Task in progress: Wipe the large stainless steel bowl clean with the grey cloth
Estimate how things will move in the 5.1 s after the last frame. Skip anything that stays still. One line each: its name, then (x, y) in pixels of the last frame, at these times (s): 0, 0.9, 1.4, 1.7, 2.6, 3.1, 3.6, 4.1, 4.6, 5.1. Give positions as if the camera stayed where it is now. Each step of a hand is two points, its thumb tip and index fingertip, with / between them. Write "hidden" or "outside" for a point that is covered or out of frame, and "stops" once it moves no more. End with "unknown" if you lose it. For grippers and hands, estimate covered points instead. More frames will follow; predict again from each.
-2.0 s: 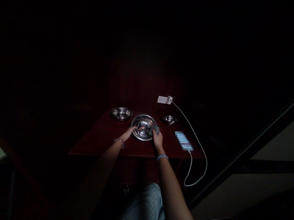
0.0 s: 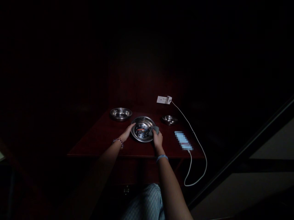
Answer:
grey cloth: (155, 130) (155, 130) (155, 130) (154, 130) (154, 130) (155, 130) (158, 128) (161, 127) (150, 127) (147, 132)
right hand: (154, 130)/(152, 130) (153, 129)/(152, 130) (153, 129)/(152, 129) (153, 129)/(152, 129) (153, 129)/(152, 129) (153, 129)/(152, 129) (159, 127)/(158, 126) (161, 129)/(166, 124) (151, 130)/(152, 122) (147, 132)/(145, 130)

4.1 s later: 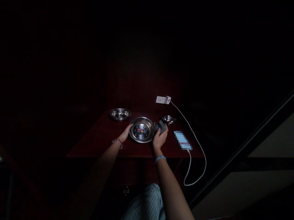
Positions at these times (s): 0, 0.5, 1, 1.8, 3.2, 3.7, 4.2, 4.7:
grey cloth: (160, 127) (149, 128) (147, 132) hidden (138, 135) (143, 122) (143, 123) (149, 128)
right hand: (160, 129)/(165, 124) (150, 130)/(151, 122) (146, 132)/(145, 130) unknown

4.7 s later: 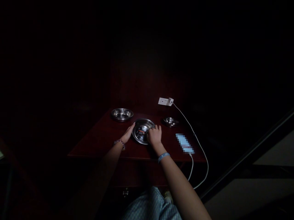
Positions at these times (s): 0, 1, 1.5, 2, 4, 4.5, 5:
large stainless steel bowl: (144, 132) (144, 131) (144, 131) (144, 131) (144, 122) (142, 132) (142, 133)
grey cloth: (151, 130) (138, 132) (135, 130) hidden (155, 129) (156, 138) (158, 138)
left hand: (135, 122)/(139, 122) (134, 122)/(138, 122) (134, 121)/(138, 122) (134, 122)/(139, 122) (129, 120)/(135, 118) (134, 123)/(136, 125) (134, 122)/(134, 125)
right hand: (149, 132)/(149, 132) (141, 128)/(138, 130) (137, 132)/(135, 129) unknown

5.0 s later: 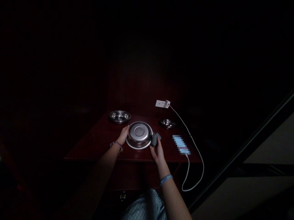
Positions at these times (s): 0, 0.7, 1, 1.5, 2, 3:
right hand: (157, 136)/(154, 134) (166, 138)/(163, 136) (168, 139)/(162, 136) (163, 141)/(162, 139) (161, 143)/(162, 142) (160, 141)/(160, 141)

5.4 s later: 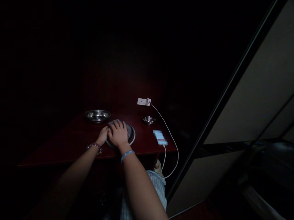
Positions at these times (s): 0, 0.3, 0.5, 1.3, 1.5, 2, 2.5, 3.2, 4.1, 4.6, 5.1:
grey cloth: (119, 126) (119, 126) (120, 127) (130, 124) (131, 125) (133, 128) (129, 124) (120, 126) stops
right hand: (109, 130)/(109, 123) (115, 126)/(116, 120) (119, 125)/(120, 119) (132, 124)/(131, 121) (134, 124)/(132, 122) (135, 124)/(135, 121) (128, 126)/(128, 119) (120, 129)/(118, 119) (120, 126)/(118, 122) (117, 127)/(115, 124) (114, 131)/(115, 122)

